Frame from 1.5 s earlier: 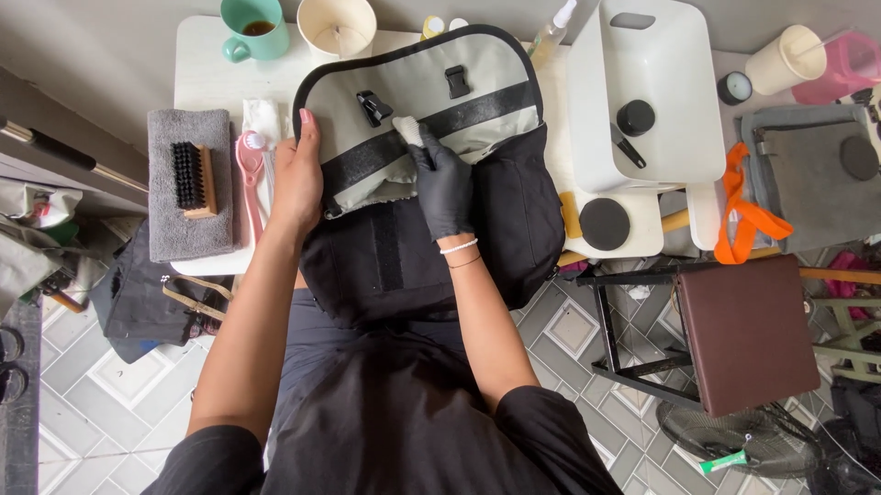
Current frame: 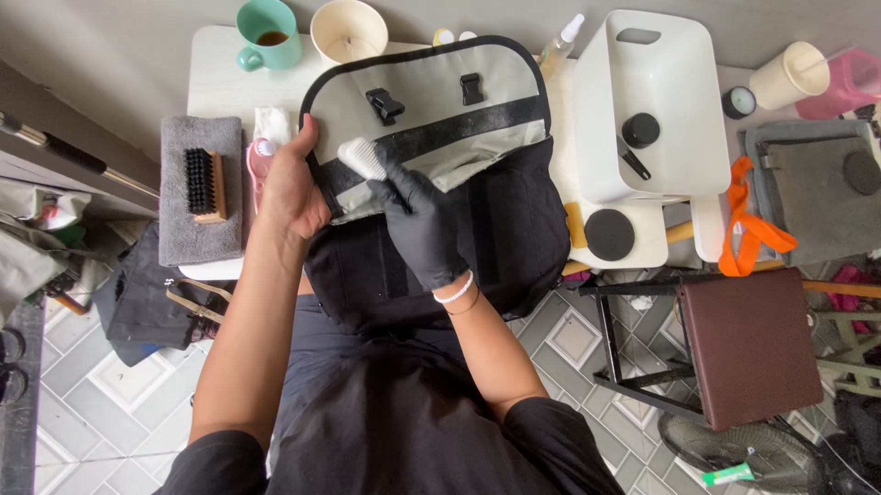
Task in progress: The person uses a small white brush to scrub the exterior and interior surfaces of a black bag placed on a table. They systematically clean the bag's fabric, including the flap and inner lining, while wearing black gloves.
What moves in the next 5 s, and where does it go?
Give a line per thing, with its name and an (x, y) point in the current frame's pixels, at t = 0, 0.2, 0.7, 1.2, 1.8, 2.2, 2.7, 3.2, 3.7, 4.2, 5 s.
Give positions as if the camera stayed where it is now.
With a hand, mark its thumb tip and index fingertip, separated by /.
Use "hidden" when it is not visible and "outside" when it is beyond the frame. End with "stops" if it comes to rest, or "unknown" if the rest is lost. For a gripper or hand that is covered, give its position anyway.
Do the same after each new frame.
small white brush: (363, 159) (350, 169) (361, 155) (357, 176) (348, 185) (437, 122) (400, 153) (427, 143) (430, 141) (415, 155) (412, 169)
left hand: (311, 101)/(347, 122) (307, 101)/(341, 119) (309, 101)/(341, 122) (309, 103)/(338, 125) (308, 100)/(338, 120) (311, 104)/(340, 125) (314, 108)/(346, 129) (316, 112)/(351, 131) (316, 109)/(359, 135) (315, 108)/(359, 138) (455, 108)/(405, 79)
right hand: (370, 183)/(375, 156) (357, 184)/(359, 157) (360, 171)/(368, 144) (356, 188)/(361, 159) (355, 202)/(359, 174) (442, 142)/(452, 115) (398, 167)/(411, 143) (432, 157)/(439, 141) (428, 156)/(437, 139) (417, 167)/(424, 151) (416, 187)/(421, 172)

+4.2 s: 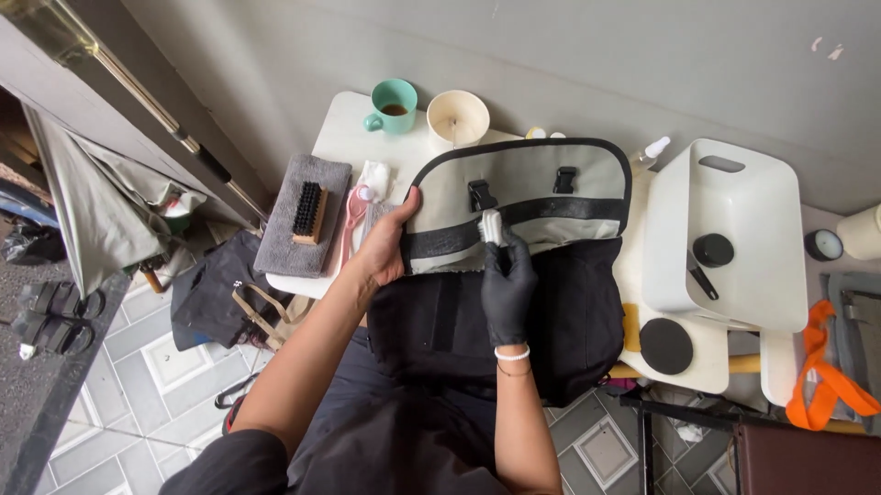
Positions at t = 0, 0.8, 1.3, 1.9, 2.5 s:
small white brush: (491, 228) (485, 239) (519, 229) (474, 221) (457, 224)
left hand: (423, 175)/(449, 204) (536, 197)/(497, 164) (472, 250)/(464, 225) (464, 240)/(453, 234) (454, 249)/(442, 228)
right hand: (490, 239)/(500, 227) (485, 256)/(493, 244) (513, 244)/(525, 234) (473, 231)/(484, 219) (459, 239)/(465, 227)

